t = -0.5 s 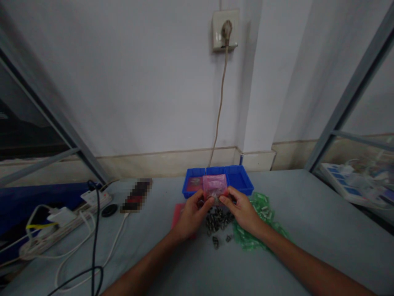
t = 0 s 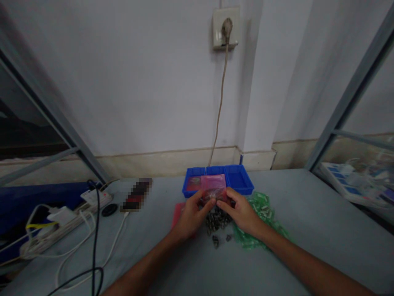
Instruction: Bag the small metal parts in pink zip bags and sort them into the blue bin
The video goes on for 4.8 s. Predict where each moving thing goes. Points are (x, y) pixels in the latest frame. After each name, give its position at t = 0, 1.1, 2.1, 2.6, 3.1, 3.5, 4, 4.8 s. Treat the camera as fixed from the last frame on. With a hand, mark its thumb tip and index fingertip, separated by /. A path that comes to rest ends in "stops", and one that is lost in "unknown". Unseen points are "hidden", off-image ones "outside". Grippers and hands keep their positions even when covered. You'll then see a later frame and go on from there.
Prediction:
right hand: (217, 201)/(218, 202) (216, 202)/(220, 201) (217, 200)/(223, 205) (218, 200)/(223, 205) (218, 200)/(222, 203) (217, 202)/(215, 197) stops

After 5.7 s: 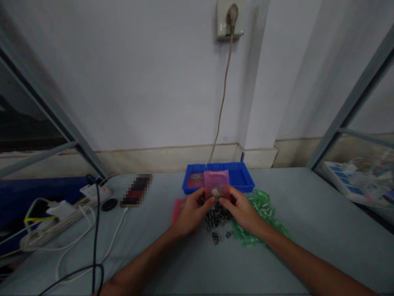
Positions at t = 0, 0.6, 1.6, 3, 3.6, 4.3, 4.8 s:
right hand: (219, 199)/(216, 192) (219, 197)/(217, 195) (218, 196)/(222, 202) (218, 199)/(222, 202) (218, 200)/(218, 200) stops

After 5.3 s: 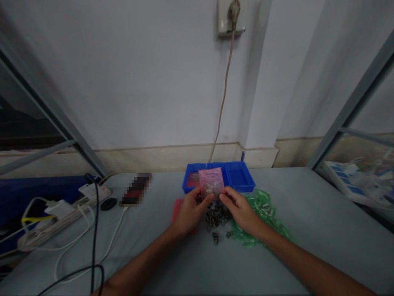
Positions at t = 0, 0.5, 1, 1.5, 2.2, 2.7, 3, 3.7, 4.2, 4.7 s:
pink zip bag with small parts: (212, 183) (214, 186) (217, 189) (214, 193) (218, 195) (194, 172) (195, 175) (196, 176) stops
left hand: (215, 195)/(215, 190) (213, 193)/(215, 195) (208, 192)/(208, 178) (210, 191)/(210, 200) (206, 187)/(211, 198) (194, 181)/(194, 175) (193, 181)/(193, 178) (195, 183)/(195, 179) (199, 186)/(200, 183) (199, 186)/(199, 182)
right hand: (219, 195)/(222, 201) (219, 196)/(221, 200) (225, 189)/(230, 184) (228, 187)/(225, 191) (223, 193)/(221, 191) (227, 186)/(226, 183) (227, 187)/(226, 184) unknown

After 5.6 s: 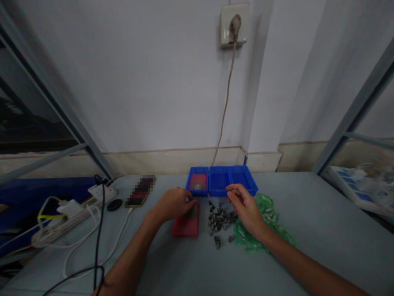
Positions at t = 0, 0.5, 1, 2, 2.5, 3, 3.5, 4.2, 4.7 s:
pink zip bag with small parts: (187, 220) (187, 217) (201, 213) (221, 205) (217, 205) (219, 202) (218, 200) (217, 191) (215, 192)
left hand: (196, 201)/(192, 203) (196, 199)/(192, 201) (204, 190)/(200, 195) (218, 211)/(223, 198) (213, 196)/(219, 192) (211, 196)/(219, 193) (208, 196)/(214, 189) (211, 194)/(212, 201) (208, 191)/(207, 202)
right hand: (228, 192)/(226, 190) (228, 191)/(226, 190) (222, 197)/(221, 194) (226, 192)/(225, 195) (223, 196)/(224, 200) (226, 193)/(227, 199) (227, 193)/(231, 189) (229, 194)/(226, 195) (226, 193)/(226, 194)

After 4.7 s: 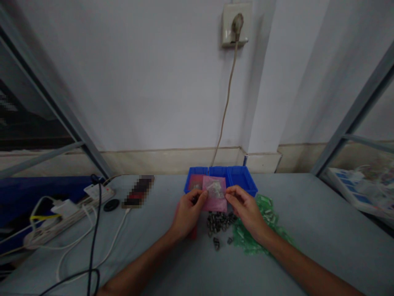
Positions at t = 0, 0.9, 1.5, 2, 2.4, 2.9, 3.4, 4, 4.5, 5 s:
pink zip bag with small parts: (215, 193) (219, 196) (218, 197) (215, 193) (216, 198) (218, 198) (221, 198) (217, 198) (216, 195) (217, 199)
left hand: (208, 192)/(206, 203) (204, 192)/(205, 191) (209, 195)/(208, 184) (207, 195)/(210, 196) (209, 194)/(209, 202) (207, 193)/(213, 198) (208, 201)/(215, 191) (209, 195)/(205, 180) (210, 198)/(214, 196) (209, 198)/(207, 183)
right hand: (225, 194)/(225, 195) (227, 192)/(228, 198) (228, 192)/(230, 194) (225, 195)/(224, 195) (225, 194)/(228, 195) (226, 196)/(224, 195) (227, 192)/(230, 187) (225, 195)/(227, 194) (224, 199)/(223, 195) (225, 194)/(229, 198)

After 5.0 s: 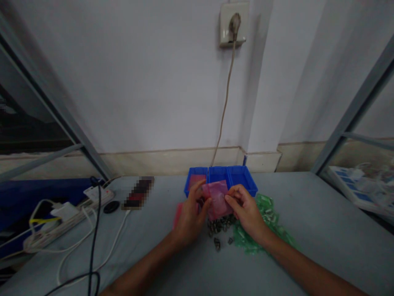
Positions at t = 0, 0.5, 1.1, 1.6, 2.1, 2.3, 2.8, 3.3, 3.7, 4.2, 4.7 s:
pink zip bag with small parts: (217, 199) (218, 197) (192, 178) (198, 180) stops
left hand: (209, 199)/(207, 183) (208, 198)/(211, 195) (187, 179)/(186, 174) (194, 183)/(198, 177) (194, 184)/(194, 173) (195, 184)/(196, 176) (196, 185)/(199, 182) (201, 188)/(203, 186) (199, 187)/(198, 179) (195, 186)/(195, 188) (197, 201)/(200, 205)

